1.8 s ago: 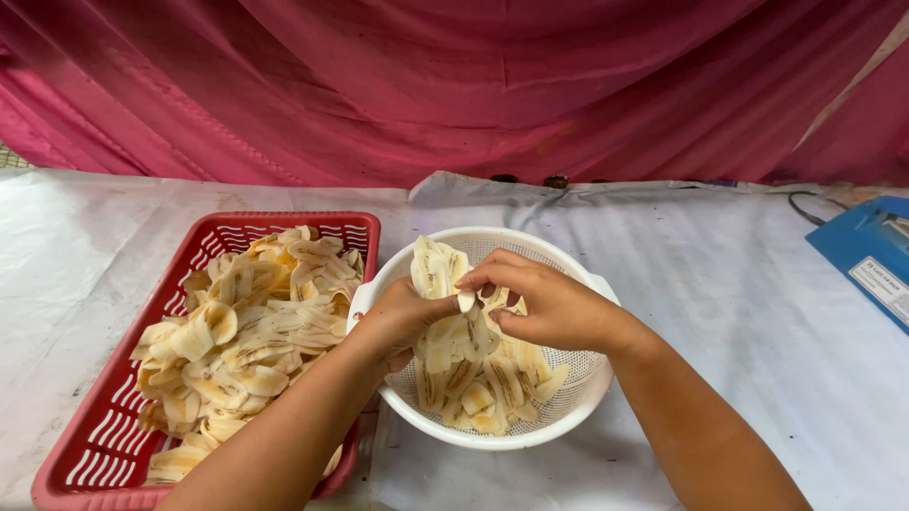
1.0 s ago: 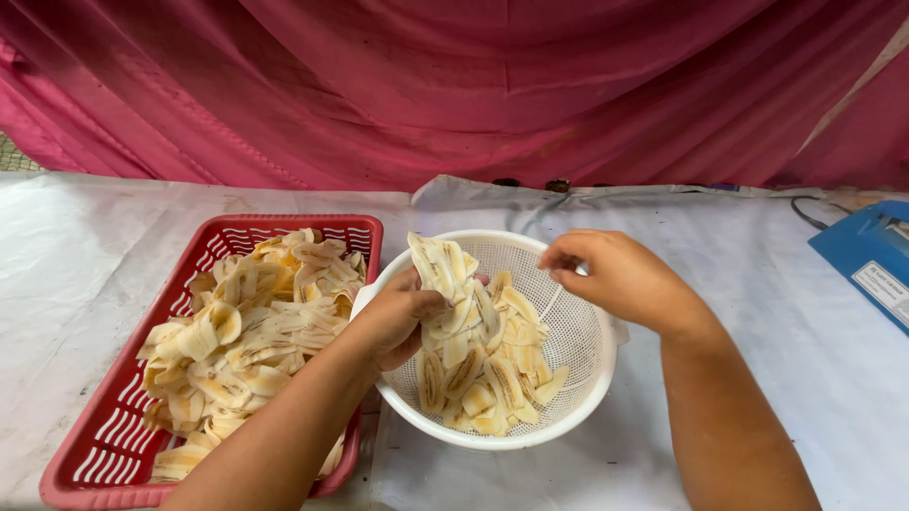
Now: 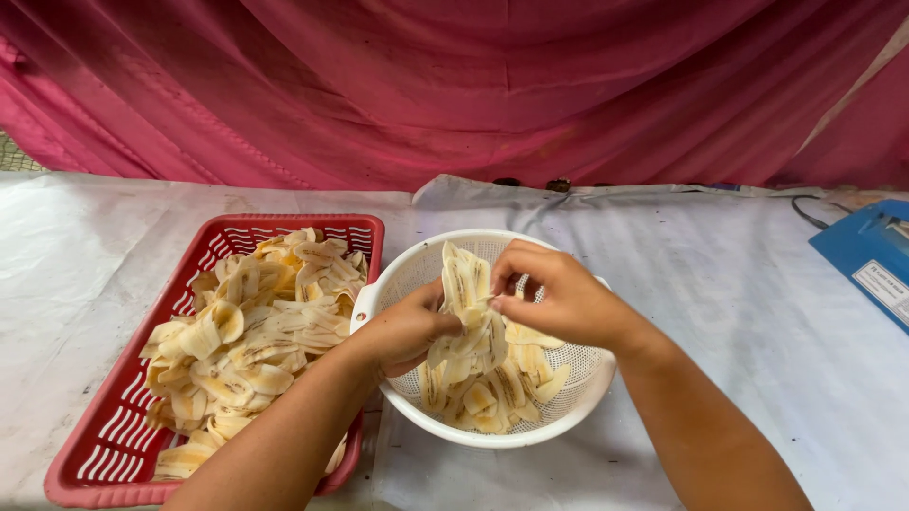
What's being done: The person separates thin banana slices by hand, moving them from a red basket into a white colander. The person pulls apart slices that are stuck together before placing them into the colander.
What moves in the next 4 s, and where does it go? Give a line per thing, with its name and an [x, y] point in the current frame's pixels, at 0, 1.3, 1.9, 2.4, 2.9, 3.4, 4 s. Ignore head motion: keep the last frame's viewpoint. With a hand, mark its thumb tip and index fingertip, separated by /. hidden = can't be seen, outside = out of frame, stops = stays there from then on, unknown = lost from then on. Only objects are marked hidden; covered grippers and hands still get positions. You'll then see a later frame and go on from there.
bunch of banana slices: [469, 309] [462, 298] [463, 294] [439, 281] [439, 273] [439, 280] [436, 271]
left hand: [460, 330]/[479, 289] [452, 319]/[467, 275] [452, 318]/[468, 272] [431, 292]/[447, 251] [451, 304]/[463, 256] [438, 300]/[450, 253] [435, 298]/[458, 249]
right hand: [496, 306]/[500, 298] [494, 317]/[491, 298] [497, 274]/[498, 260] [536, 282]/[518, 277] [468, 320]/[469, 308] [538, 246]/[537, 240] [464, 329]/[462, 311]

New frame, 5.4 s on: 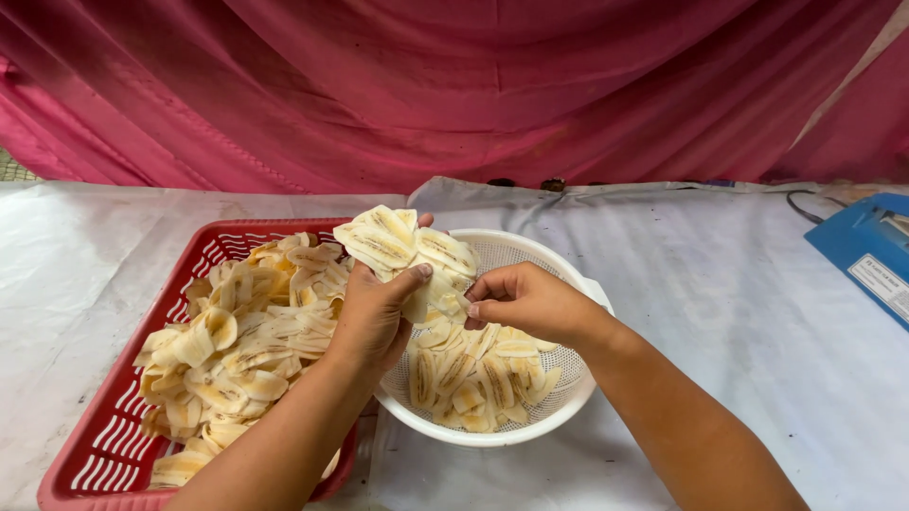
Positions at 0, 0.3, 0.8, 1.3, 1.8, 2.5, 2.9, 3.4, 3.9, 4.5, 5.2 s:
bunch of banana slices: [411, 258] [406, 256] [404, 253] [392, 248] [413, 260] [419, 268] [420, 268] [419, 267] [424, 269] [435, 278] [460, 306]
banana slice: [445, 297] [445, 294] [450, 295] [496, 292] hidden hidden hidden hidden hidden hidden hidden
left hand: [429, 268]/[424, 221] [423, 265]/[419, 219] [425, 269]/[415, 218] [408, 259]/[399, 223] [431, 273]/[430, 241] [435, 279]/[427, 245] [437, 280]/[441, 246] [433, 286]/[431, 244] [436, 291]/[440, 244] [436, 302]/[445, 254] [457, 333]/[470, 282]
right hand: [471, 311]/[465, 316] [482, 301]/[473, 305] [480, 305]/[474, 309] [500, 298]/[505, 301] [483, 292]/[470, 273] [491, 301]/[475, 282] [488, 298]/[473, 284] [537, 262]/[528, 243] [492, 285]/[480, 269] [504, 265]/[497, 248] [480, 307]/[466, 286]

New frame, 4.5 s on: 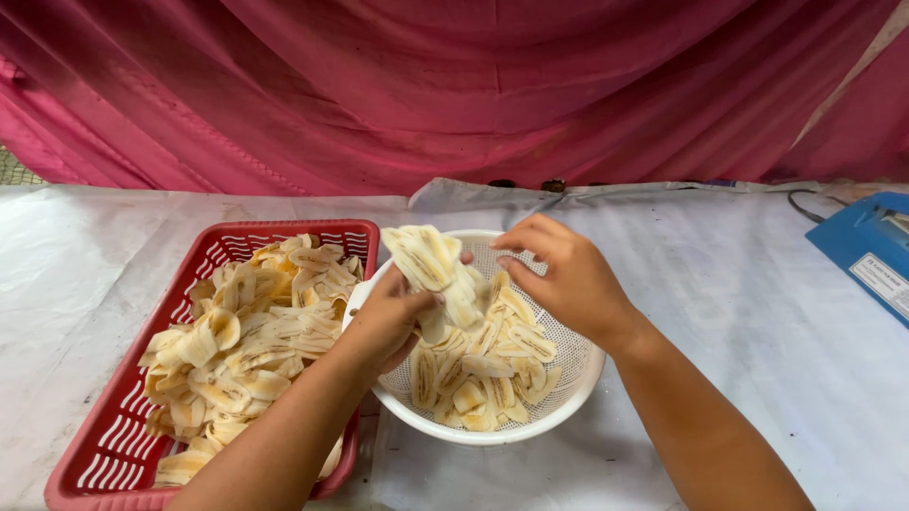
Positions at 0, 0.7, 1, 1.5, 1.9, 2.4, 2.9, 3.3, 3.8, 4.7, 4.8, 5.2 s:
bunch of banana slices: [436, 277] [460, 304] [462, 304] [453, 300] [460, 304] [420, 273] [459, 295] [455, 292] [437, 281] [442, 285] [435, 281] [422, 270]
banana slice: hidden [460, 303] [511, 243] hidden hidden hidden hidden hidden hidden hidden hidden hidden
banana slice: hidden hidden hidden hidden [470, 287] [493, 281] hidden hidden hidden hidden hidden hidden
banana slice: hidden hidden hidden hidden hidden hidden [464, 286] [508, 245] hidden hidden hidden hidden
banana slice: hidden hidden hidden hidden hidden hidden hidden hidden hidden [472, 326] [481, 319] [496, 312]
left hand: [437, 301]/[445, 253] [457, 332]/[471, 281] [452, 336]/[469, 281] [453, 319]/[458, 281] [453, 330]/[466, 284] [417, 295]/[429, 251] [449, 325]/[467, 282] [449, 320]/[463, 273] [445, 304]/[451, 262] [442, 307]/[455, 264] [434, 305]/[446, 257] [429, 284]/[435, 249]
right hand: [504, 264]/[497, 246] [480, 306]/[466, 284] [542, 235]/[532, 218] [474, 314]/[459, 286] [503, 266]/[497, 251] [501, 264]/[493, 251] [495, 278]/[479, 260] [534, 242]/[527, 221] [485, 290]/[476, 271] [491, 313]/[482, 308] [504, 310]/[488, 303] [490, 305]/[491, 297]

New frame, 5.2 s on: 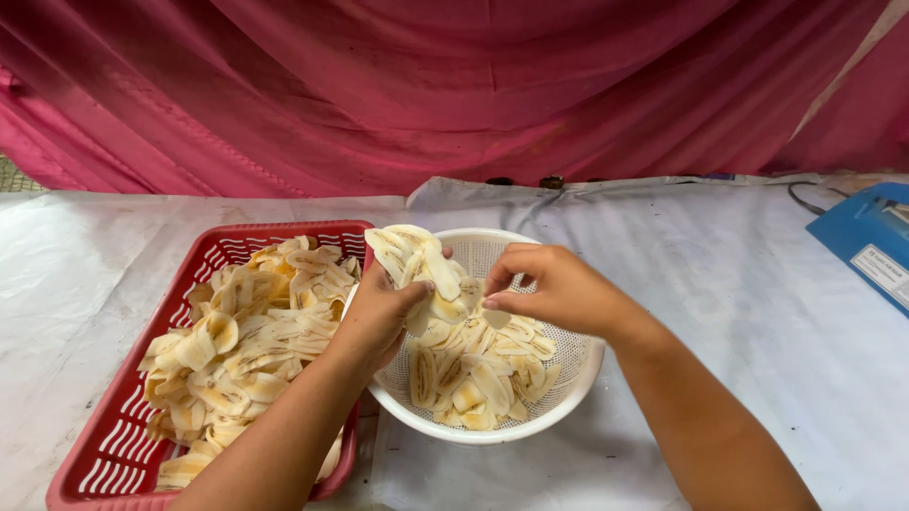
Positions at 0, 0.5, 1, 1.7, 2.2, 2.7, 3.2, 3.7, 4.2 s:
bunch of banana slices: [422, 271] [424, 276] [428, 277] [441, 282] [424, 275] [445, 288] [445, 286] [423, 277] [417, 267]
left hand: [429, 285]/[434, 250] [450, 285]/[449, 256] [444, 285]/[442, 256] [455, 296]/[449, 264] [434, 281]/[431, 257] [460, 302]/[459, 276] [453, 299]/[451, 273] [422, 266]/[432, 255] [412, 261]/[427, 242]
right hand: [490, 306]/[490, 298] [463, 311]/[461, 292] [503, 255]/[489, 239] [478, 285]/[464, 275] [526, 236]/[524, 228] [477, 284]/[464, 262] [481, 281]/[472, 255] [523, 249]/[507, 243] [464, 311]/[468, 291]

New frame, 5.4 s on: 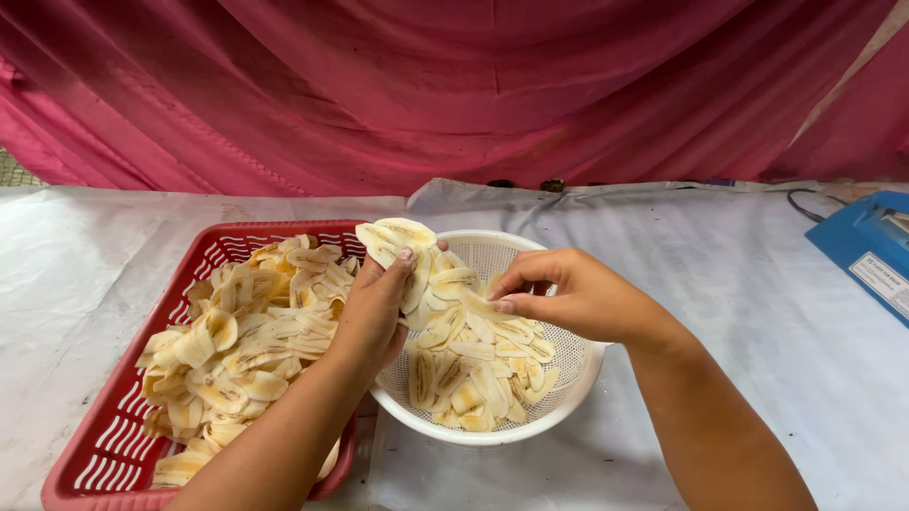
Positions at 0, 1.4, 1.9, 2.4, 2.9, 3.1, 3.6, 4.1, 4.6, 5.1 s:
bunch of banana slices: [413, 264] [401, 259] [383, 251] [399, 257] [416, 270] [421, 272] [433, 276] [434, 279] [437, 279] [426, 276]
banana slice: hidden [458, 286] [492, 251] hidden hidden hidden hidden hidden hidden hidden
banana slice: hidden hidden hidden hidden [492, 277] [515, 290] hidden hidden hidden hidden
left hand: [410, 251]/[422, 236] [431, 270]/[421, 244] [405, 255]/[396, 232] [417, 269]/[407, 249] [425, 264]/[423, 247] [406, 261]/[432, 247] [422, 273]/[454, 260] [424, 271]/[461, 264] [423, 269]/[450, 263] [406, 263]/[429, 252]
right hand: [502, 309]/[489, 304] [486, 284]/[485, 282] [521, 250]/[519, 244] [502, 260]/[495, 251] [505, 275]/[491, 257] [516, 269]/[519, 273] [455, 330]/[443, 312] [450, 342]/[450, 320] [459, 320]/[455, 308] [506, 247]/[494, 247]

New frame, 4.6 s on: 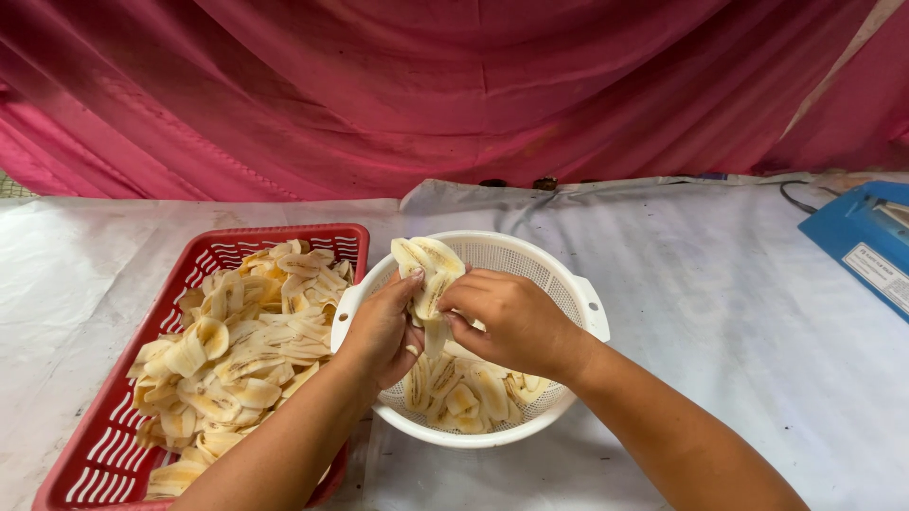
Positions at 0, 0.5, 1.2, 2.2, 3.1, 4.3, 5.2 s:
bunch of banana slices: [429, 281] [418, 279] [436, 299] [447, 312] [437, 296] [460, 327] [440, 300]
left hand: [414, 272]/[442, 264] [398, 266]/[421, 254] [441, 298]/[448, 278] [444, 318]/[460, 280] [429, 310]/[435, 256] [447, 357]/[483, 295] [436, 325]/[453, 261]
right hand: [450, 322]/[446, 311] [496, 248]/[485, 248] [475, 300]/[457, 279] [525, 244]/[517, 232] [482, 318]/[469, 307] [467, 317]/[461, 293] [516, 310]/[494, 294]

